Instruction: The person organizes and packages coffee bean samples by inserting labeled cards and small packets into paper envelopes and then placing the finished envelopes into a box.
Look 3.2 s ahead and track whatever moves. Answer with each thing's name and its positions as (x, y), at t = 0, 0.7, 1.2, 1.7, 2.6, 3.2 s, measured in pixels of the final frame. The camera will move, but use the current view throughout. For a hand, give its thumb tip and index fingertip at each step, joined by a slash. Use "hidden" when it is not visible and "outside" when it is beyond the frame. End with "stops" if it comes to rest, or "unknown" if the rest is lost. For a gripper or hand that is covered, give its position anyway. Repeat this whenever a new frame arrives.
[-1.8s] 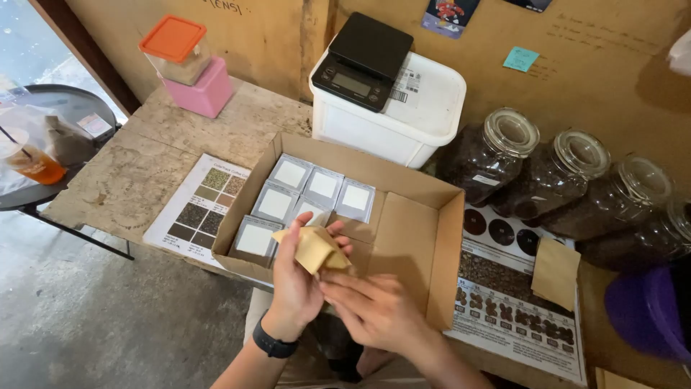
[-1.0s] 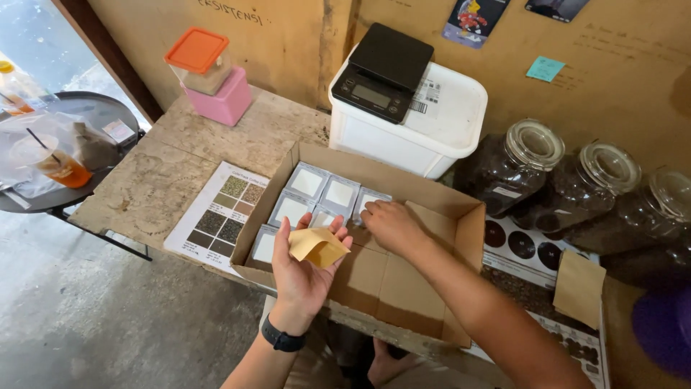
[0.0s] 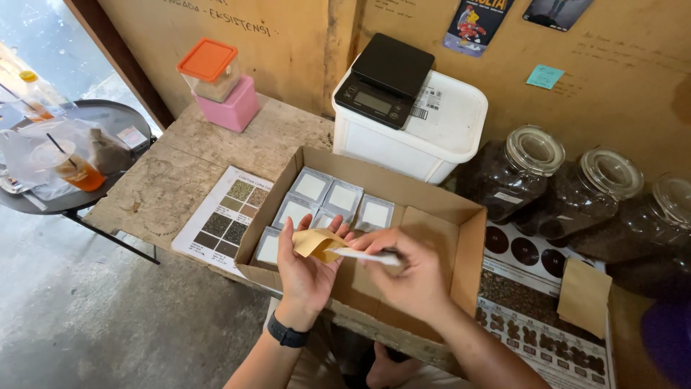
tan paper envelope: (318, 243) (318, 244) (316, 244) (318, 246) (321, 247) (332, 232)
white square coffee packet: (365, 256) (342, 270) (330, 270) (331, 265) (327, 265) (358, 246)
left hand: (286, 219)/(309, 218) (284, 222)/(307, 219) (286, 223)/(307, 221) (287, 224)/(310, 221) (292, 223)/(312, 220) (302, 233)/(336, 222)
right hand: (351, 257)/(361, 256) (351, 269)/(350, 270) (345, 260)/(331, 260) (348, 258)/(346, 259) (333, 272)/(335, 256) (357, 253)/(355, 234)

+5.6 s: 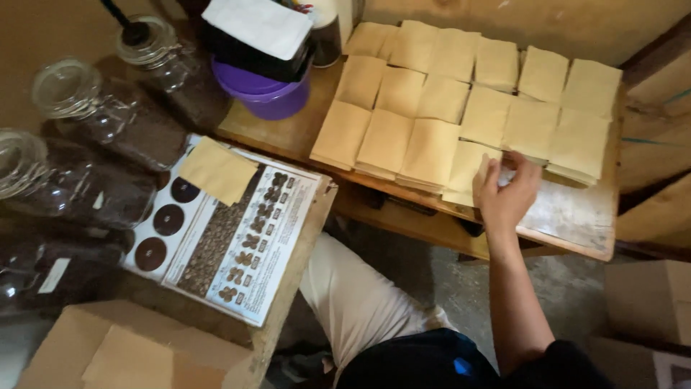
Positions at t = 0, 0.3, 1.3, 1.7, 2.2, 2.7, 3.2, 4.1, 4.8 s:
tan paper envelope: (471, 173) (445, 192) (445, 192) (445, 192) hidden hidden hidden hidden hidden
tan paper envelope: (218, 170) (218, 170) (214, 176) (152, 292) outside outside outside outside outside
right hand: (493, 161)/(509, 153) (369, 208)/(370, 194) (244, 193)/(232, 185) (159, 263)/(171, 262) outside outside outside outside outside

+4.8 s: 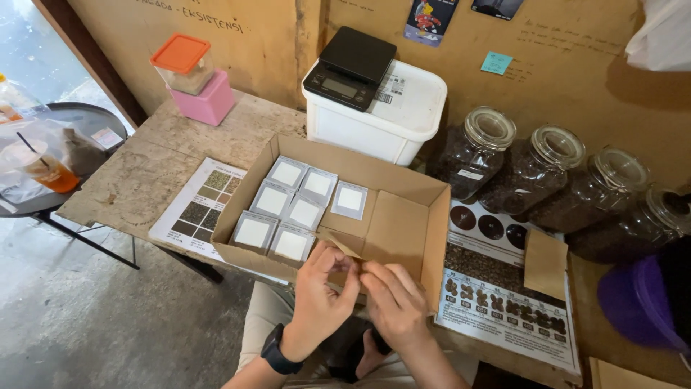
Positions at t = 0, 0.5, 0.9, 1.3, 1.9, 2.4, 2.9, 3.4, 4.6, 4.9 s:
tan paper envelope: (341, 247) (341, 237) (316, 232) (309, 238) (239, 218) (232, 215) (232, 213) (232, 212) (248, 205) (255, 209)
white square coffee packet: (292, 244) (292, 244) (292, 244) (292, 244) (292, 244) (292, 244) (294, 248) (297, 225) (313, 232) (315, 238)
left hand: (354, 267)/(348, 274) (340, 257)/(335, 230) (310, 224)/(302, 203) (301, 220)/(294, 202) (209, 199)/(217, 188) (196, 198)/(211, 190) (196, 198)/(211, 189) (196, 196)/(212, 188) (240, 204)/(213, 191) (242, 208)/(221, 188)
right hand: (365, 280)/(366, 277) (361, 265)/(358, 263) (335, 268)/(336, 252) (342, 268)/(335, 270) (318, 240)/(305, 235) (299, 244)/(301, 231) (304, 247)/(305, 238) (291, 228)/(292, 225) (304, 219)/(307, 232) (303, 224)/(305, 235)

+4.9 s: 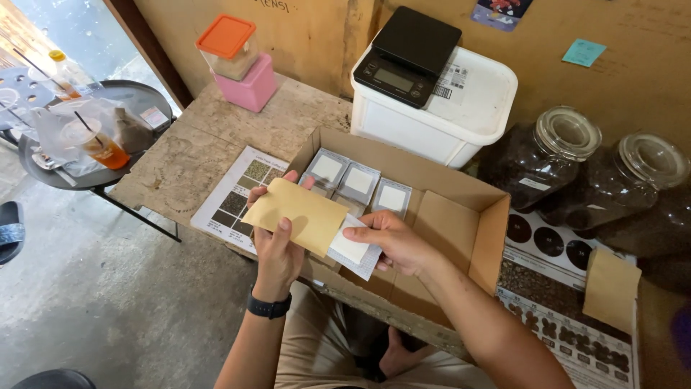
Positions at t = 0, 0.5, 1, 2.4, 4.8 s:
tan paper envelope: (296, 216) (304, 218) (309, 210) (321, 225) outside
left hand: (283, 217)/(262, 190) (315, 230)/(266, 200) (287, 195)/(280, 178) (299, 201)/(310, 187) unknown
right hand: (344, 232)/(346, 244) (351, 230)/(345, 218) (351, 228)/(341, 226) (347, 246)/(354, 250) outside

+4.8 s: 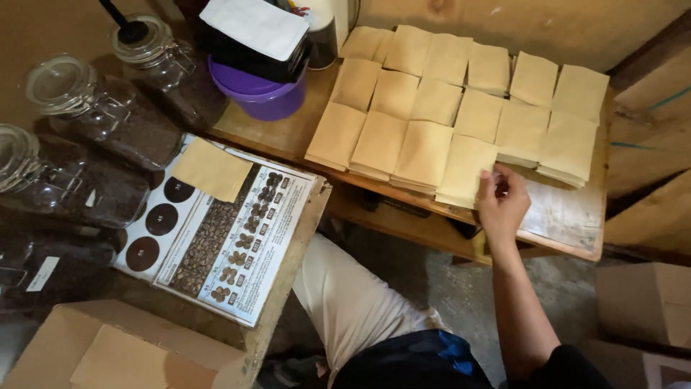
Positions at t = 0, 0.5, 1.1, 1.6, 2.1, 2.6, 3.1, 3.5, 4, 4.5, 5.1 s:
tan paper envelope: (213, 169) (213, 169) (207, 167) (192, 177) outside outside outside outside outside outside outside
right hand: (486, 171)/(495, 167) (324, 188)/(321, 180) (210, 192)/(233, 198) (207, 171)/(202, 168) (127, 385)/(115, 385) outside outside outside outside outside outside

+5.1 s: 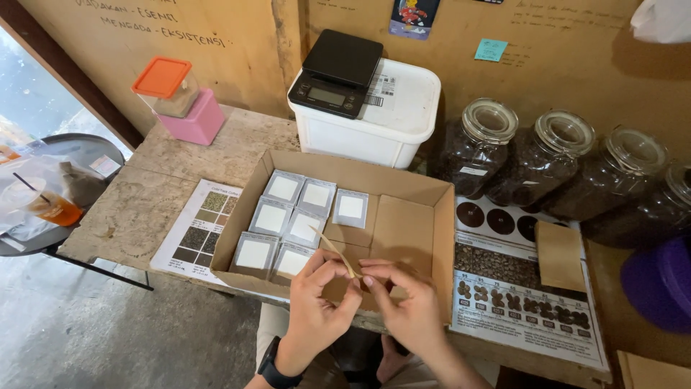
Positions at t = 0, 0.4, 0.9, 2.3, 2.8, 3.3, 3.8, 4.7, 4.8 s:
tan paper envelope: (338, 255) (345, 261) (340, 254) (312, 260) (275, 249) (270, 242) (266, 243) (263, 236) (261, 235)
white square coffee packet: (351, 207) (351, 207) (351, 207) (351, 207) (351, 207) (349, 206) (346, 197) (309, 255) (302, 253)
left hand: (356, 281)/(355, 283) (355, 277)/(354, 280) (344, 286)/(342, 250) (292, 261)/(287, 211) (240, 238)/(256, 215) (222, 227)/(256, 210) (216, 227)/(251, 209) stops
right hand: (366, 282)/(361, 272) (366, 283)/(364, 281) (370, 278)/(375, 296) (325, 290)/(324, 275) (337, 285)/(325, 279) (346, 232)/(339, 211) (348, 209)/(352, 206) (312, 256)/(301, 257) (305, 253)/(298, 259)

